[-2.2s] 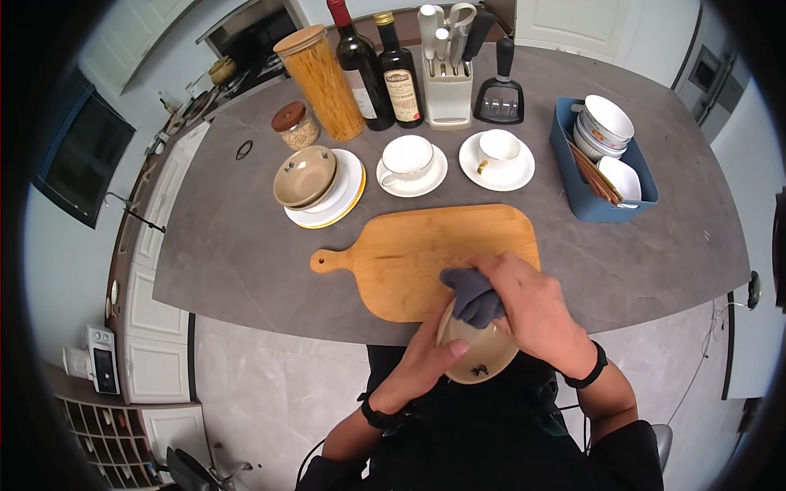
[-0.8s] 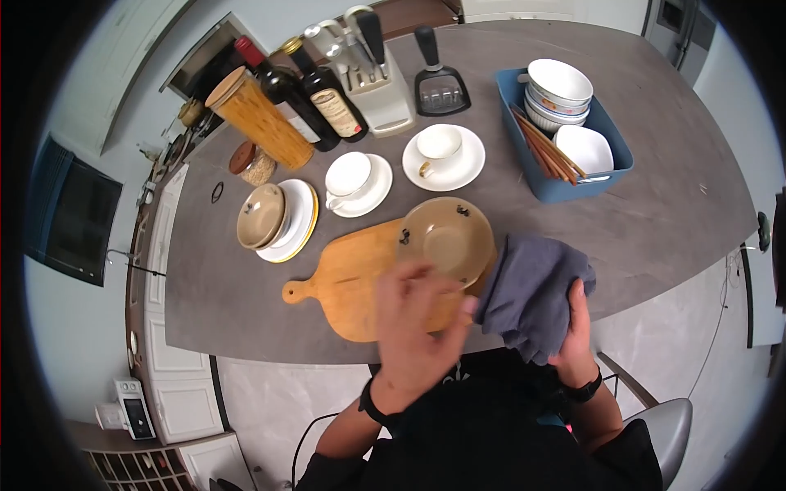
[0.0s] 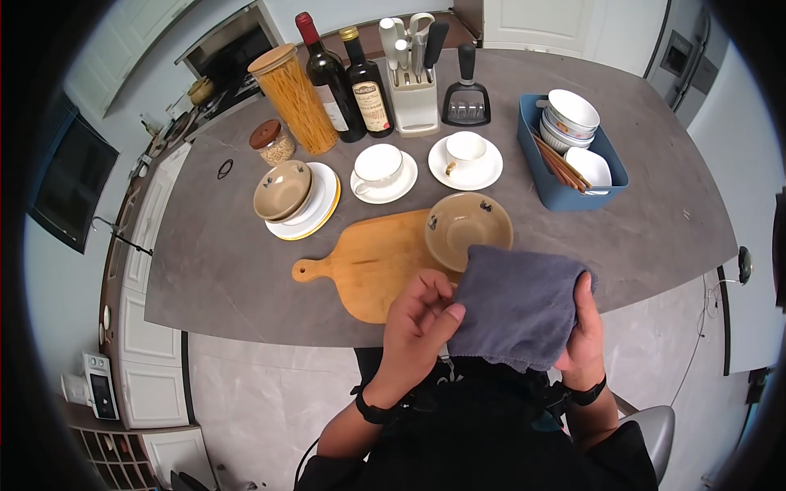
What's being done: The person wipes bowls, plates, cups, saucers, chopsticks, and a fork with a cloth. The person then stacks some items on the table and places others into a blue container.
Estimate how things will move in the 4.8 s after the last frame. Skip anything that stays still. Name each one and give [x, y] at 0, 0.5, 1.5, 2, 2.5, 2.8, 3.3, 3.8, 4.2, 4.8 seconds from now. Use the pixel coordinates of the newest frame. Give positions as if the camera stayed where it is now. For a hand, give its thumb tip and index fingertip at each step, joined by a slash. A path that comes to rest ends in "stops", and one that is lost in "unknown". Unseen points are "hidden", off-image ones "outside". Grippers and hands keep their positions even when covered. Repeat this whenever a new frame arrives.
dark grey cloth: [516, 304] [491, 325] [525, 296] [386, 311] [440, 259] [412, 310] [418, 355] [439, 336] [383, 290] [406, 320]
tan ceramic bowl: [282, 190] [282, 190] [267, 183] [404, 254] [379, 300] [361, 270] [377, 279] [336, 307] [355, 322] [349, 317]
left hand: [463, 313]/[455, 292] [443, 276]/[453, 254] [256, 208]/[257, 204] [395, 349]/[383, 330] [357, 350]/[347, 329] [378, 325]/[359, 315] [396, 337]/[392, 320] [277, 340]/[315, 288] [301, 335]/[358, 291] [407, 374]/[337, 284]
right hand: [593, 272]/[531, 261] [527, 334]/[495, 296] [579, 281]/[539, 265] [371, 364]/[347, 309] [441, 243]/[414, 234] [424, 288]/[404, 271] [409, 307]/[393, 297] [449, 313]/[434, 286] [408, 335]/[375, 308] [423, 297]/[403, 277]

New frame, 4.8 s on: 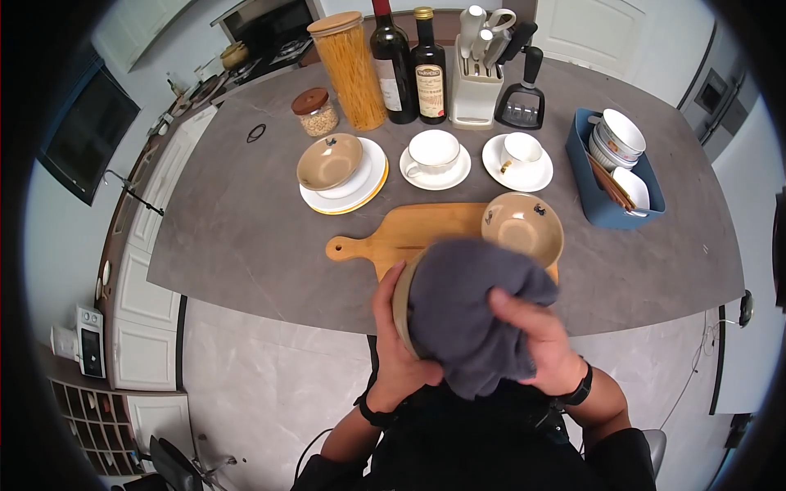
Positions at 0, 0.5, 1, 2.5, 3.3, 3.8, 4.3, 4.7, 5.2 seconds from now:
dark grey cloth: [473, 313] [452, 331] [573, 317] [605, 283] [618, 274] [461, 318] [475, 301] [470, 339] [468, 376]
tan ceramic bowl: [408, 304] [463, 374] [457, 255] [516, 230] [524, 227] stops
tan ceramic bowl: [330, 162] [330, 162] [330, 162] [330, 162] [341, 157] [441, 342] [415, 262] [432, 247] [413, 308]
left hand: [468, 370]/[394, 267] [442, 362]/[454, 317] [428, 266]/[435, 235] [502, 216]/[500, 193] [346, 183]/[342, 176] [444, 351]/[454, 329] [416, 326]/[406, 294] [441, 308]/[452, 277] [400, 373]/[383, 286]
right hand: [499, 291]/[471, 268] [475, 322]/[441, 285] [577, 306]/[563, 280] [628, 271]/[617, 259] [652, 280]/[636, 258] [456, 326]/[450, 268] [476, 268]/[459, 238] [468, 292]/[443, 277] [454, 326]/[438, 306]

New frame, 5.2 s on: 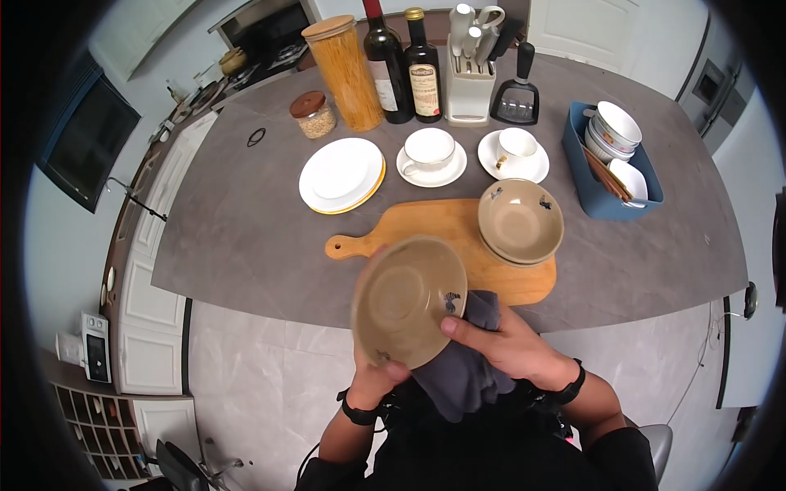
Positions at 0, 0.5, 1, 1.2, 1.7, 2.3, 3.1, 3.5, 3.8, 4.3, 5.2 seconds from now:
dark grey cloth: [464, 368] [418, 275] [417, 278] [427, 294] [470, 301] [602, 286] [599, 284] [598, 282] [596, 284] [591, 279] [372, 322]
tan ceramic bowl: [409, 302] [409, 341] [389, 331] [403, 288] [448, 271] [517, 195] [525, 215] stops
white plate: [341, 174] [341, 174] [341, 174] [341, 174] [341, 174] [341, 174] [341, 174] [341, 174] [339, 175] [321, 172] [378, 275]
left hand: [395, 365]/[380, 282] [363, 347]/[393, 267] [365, 349]/[383, 280] [378, 344]/[384, 280] [439, 340]/[395, 259] [496, 211]/[490, 190] [491, 218]/[488, 179] [430, 191]/[416, 171] [310, 181]/[289, 183] [289, 177]/[281, 180] [278, 326]/[338, 284]
right hand: [448, 318]/[434, 300] [424, 333]/[396, 259] [411, 354]/[390, 281] [415, 366]/[396, 301] [488, 346]/[455, 327] [636, 264]/[615, 255] [628, 260]/[613, 254] [629, 264]/[613, 252] [623, 265]/[610, 252] [624, 261]/[608, 251] [363, 395]/[323, 347]

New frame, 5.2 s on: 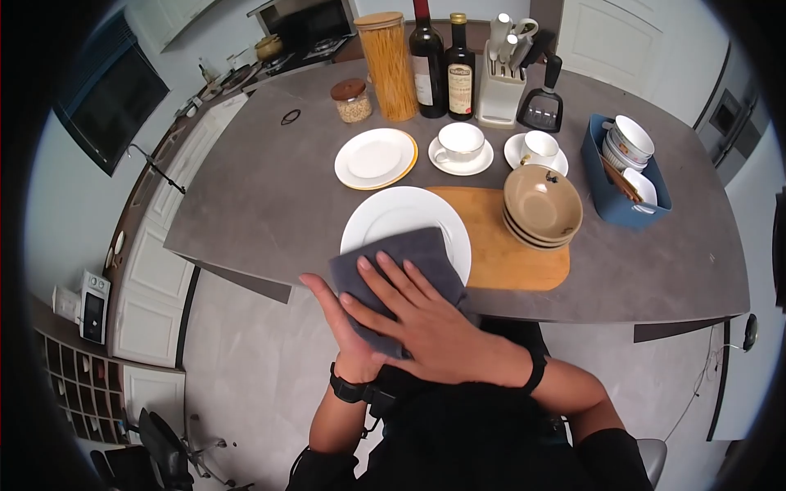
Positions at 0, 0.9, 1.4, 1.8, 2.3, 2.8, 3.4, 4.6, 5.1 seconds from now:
dark grey cloth: [399, 280] [425, 253] [433, 245] [426, 297] [439, 295] [463, 287] [472, 332] [541, 356] [575, 362]
white plate: [405, 245] [441, 294] [388, 289] [359, 270] [404, 333] [405, 275] [437, 217] [477, 226] [477, 226]
left hand: [303, 279]/[366, 248] [322, 301]/[380, 254] [323, 307]/[344, 269] [319, 319]/[321, 281] [374, 313]/[376, 301] [338, 264]/[353, 267] [371, 224]/[391, 215] [348, 162]/[330, 165] [339, 161]/[326, 172]
right hand: [379, 357]/[348, 299] [376, 318]/[346, 268] [412, 234]/[428, 234] [414, 263]/[405, 259] [428, 301]/[433, 277] [449, 263]/[444, 260] [498, 308]/[471, 299] [568, 338]/[546, 327] [595, 353]/[582, 350]

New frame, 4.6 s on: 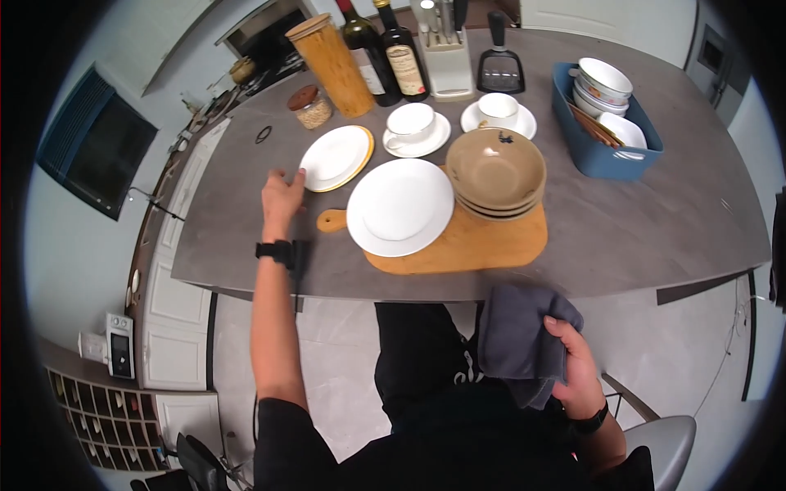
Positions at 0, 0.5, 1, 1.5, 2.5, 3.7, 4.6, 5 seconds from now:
dark grey cloth: [522, 341] [562, 346] [553, 301] [399, 316] [419, 284] [418, 349] [420, 395] [480, 346]
white plate: [335, 157] [327, 156] [310, 194] [374, 262] [337, 274] [348, 278] [395, 304] [372, 198]
left hand: [304, 169]/[291, 175] [300, 169]/[291, 182] [288, 212]/[303, 195] [281, 294]/[355, 262] [288, 304]/[311, 267] [287, 287]/[306, 268] [331, 288]/[336, 260] [325, 193]/[340, 188]
right hand: [549, 319]/[526, 307] [582, 335]/[572, 330] [599, 282]/[576, 254] [365, 385]/[337, 318] [393, 263]/[401, 257] [389, 327]/[389, 313] [455, 379]/[428, 345] [512, 297]/[464, 306]

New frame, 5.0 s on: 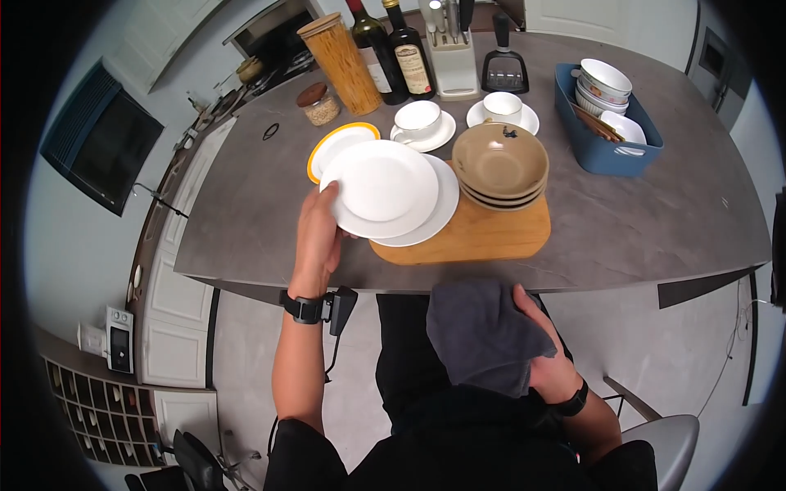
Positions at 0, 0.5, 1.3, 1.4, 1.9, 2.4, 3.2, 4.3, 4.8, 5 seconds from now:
dark grey cloth: [485, 334] [505, 316] [504, 304] [501, 309] [507, 345] [472, 315] [542, 286] [429, 303] [428, 281] [437, 265]
white plate: [379, 188] [398, 191] [404, 196] [404, 196] [404, 196] [404, 196] [404, 196] [395, 212] [398, 199] [386, 199]
yellow-rimmed white plate: [336, 145] [336, 145] [336, 145] [336, 145] [336, 145] [336, 145] [321, 152] [308, 253] [309, 256] [315, 257]
left hand: [334, 182]/[348, 179] [369, 194]/[359, 186] [463, 288]/[446, 277] [471, 294]/[447, 282] [448, 321]/[443, 300] [421, 269]/[416, 233] [297, 162]/[298, 162] [274, 280]/[290, 260] [270, 279]/[289, 260] [261, 281]/[288, 256]
right hand: [517, 285]/[469, 294] [538, 268]/[488, 272] [556, 262]/[493, 257] [560, 267]/[493, 263] [558, 346]/[534, 303] [512, 331]/[490, 284] [599, 281]/[559, 258] [416, 280]/[413, 234] [432, 258]/[420, 222] [441, 240]/[435, 204]

